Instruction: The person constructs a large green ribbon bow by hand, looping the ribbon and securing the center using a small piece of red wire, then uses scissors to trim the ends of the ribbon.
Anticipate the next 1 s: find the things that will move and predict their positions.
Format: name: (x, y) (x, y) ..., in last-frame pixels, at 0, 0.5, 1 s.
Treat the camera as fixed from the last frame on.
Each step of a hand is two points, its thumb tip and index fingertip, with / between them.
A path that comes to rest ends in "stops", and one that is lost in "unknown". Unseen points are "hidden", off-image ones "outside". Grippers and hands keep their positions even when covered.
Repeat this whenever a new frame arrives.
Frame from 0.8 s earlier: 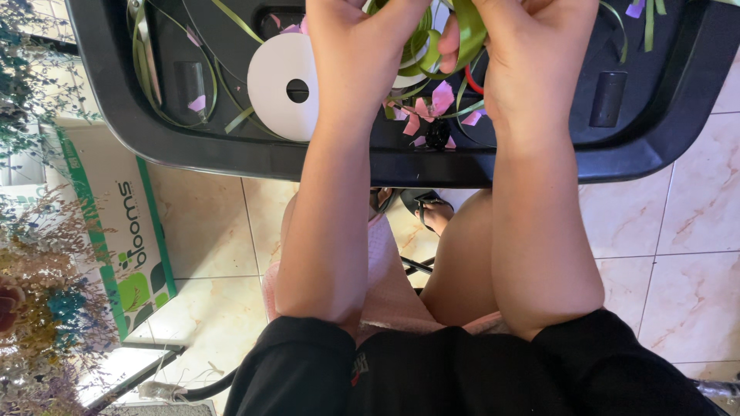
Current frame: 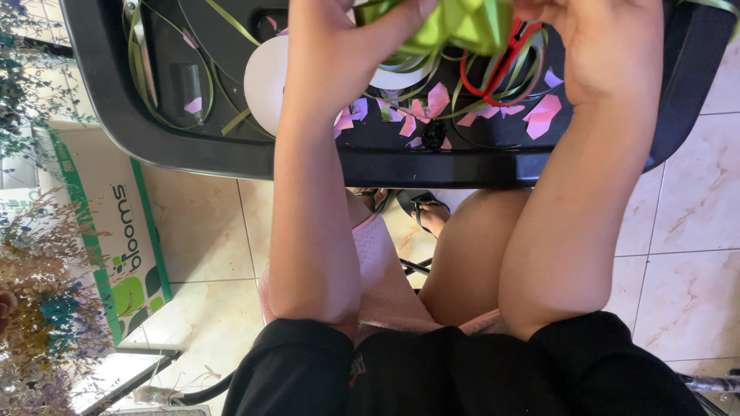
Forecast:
green satin ribbon bow: (451, 21) (453, 49) (452, 50)
right hand: (540, 4)/outside (460, 58)/(472, 29) (462, 55)/(469, 30)

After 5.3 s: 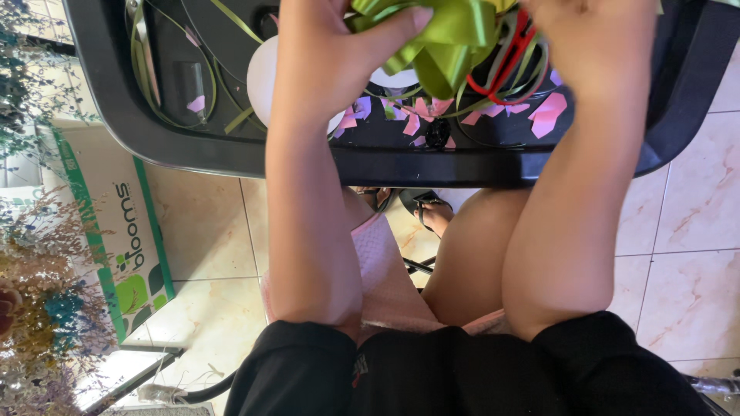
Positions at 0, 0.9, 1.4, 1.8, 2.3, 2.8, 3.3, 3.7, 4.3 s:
green satin ribbon bow: hidden (263, 4) outside (229, 23) (234, 37) outside (412, 31) (411, 31) (421, 44)
red-handled scissors: (509, 55) outside (453, 114) (419, 57) (459, 23) (527, 3) outside outside outside
right hand: (495, 28)/(525, 7) outside (567, 141)/(408, 133) (472, 48)/(382, 89) (435, 19)/(433, 43) (513, 17)/outside (481, 11)/(471, 6) (498, 36)/(466, 47) (441, 61)/(448, 31)

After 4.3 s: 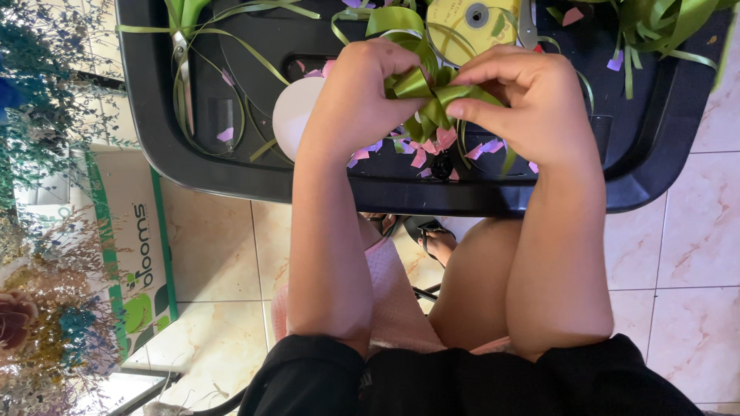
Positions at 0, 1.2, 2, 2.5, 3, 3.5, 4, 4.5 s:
green satin ribbon bow: (432, 92) (426, 83) (431, 88) (424, 83) (412, 45) (421, 37) (454, 52) (456, 44)
left hand: (417, 102)/(415, 98) (415, 95)/(430, 76) (412, 94)/(435, 73) (409, 93)/(429, 70) (394, 59)/(400, 36) (398, 57)/(386, 60) (434, 74)/(411, 75) (460, 60)/(425, 73)
right hand: (450, 107)/(457, 83) (465, 70)/(462, 78) (453, 88)/(442, 64) (478, 78)/(441, 101) (461, 88)/(472, 109) (488, 66)/(431, 82) (485, 55)/(473, 71) (491, 53)/(491, 61)

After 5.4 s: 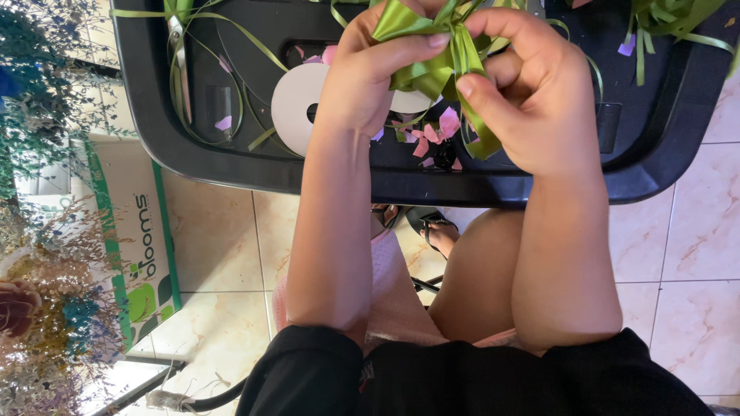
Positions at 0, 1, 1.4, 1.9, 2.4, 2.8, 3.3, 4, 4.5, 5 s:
green satin ribbon bow: (439, 40) (442, 26) (457, 28) (490, 75) (437, 36) (419, 32) (439, 39) (433, 38) (460, 41) (466, 44)
left hand: (444, 43)/(445, 20) (450, 18)/(445, 15) (452, 26)/(449, 30) (493, 73)/(476, 69) (418, 2)/(409, 10) (390, 0)/(387, 3) (435, 15)/(425, 31) (435, 13)/(426, 20) (461, 16)/(455, 24) (436, 6)/(393, 56)
right hand: (462, 75)/(468, 31) (452, 74)/(463, 9) (492, 31)/(531, 8) (527, 36)/(518, 28) (443, 67)/(450, 53) (458, 64)/(458, 64) (478, 62)/(451, 28) (470, 59)/(447, 47) (477, 18)/(481, 16) (460, 50)/(459, 29)

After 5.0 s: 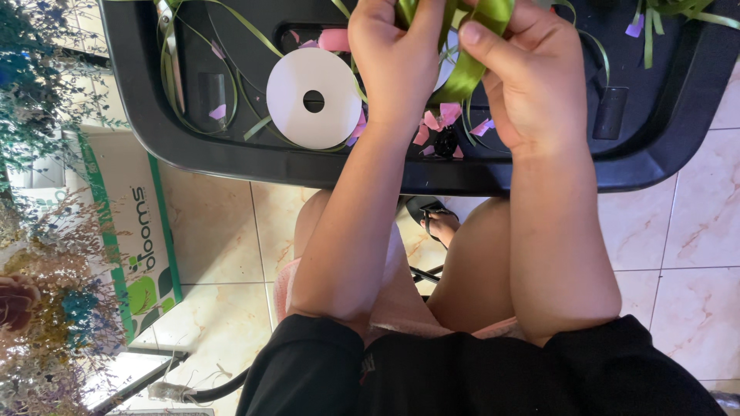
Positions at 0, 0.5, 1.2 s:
green satin ribbon bow: (468, 25) (441, 10) (466, 15)
left hand: outside/(392, 39) outside/(344, 30) outside/(407, 37)
right hand: (462, 32)/(461, 9) (495, 19)/(468, 24) outside

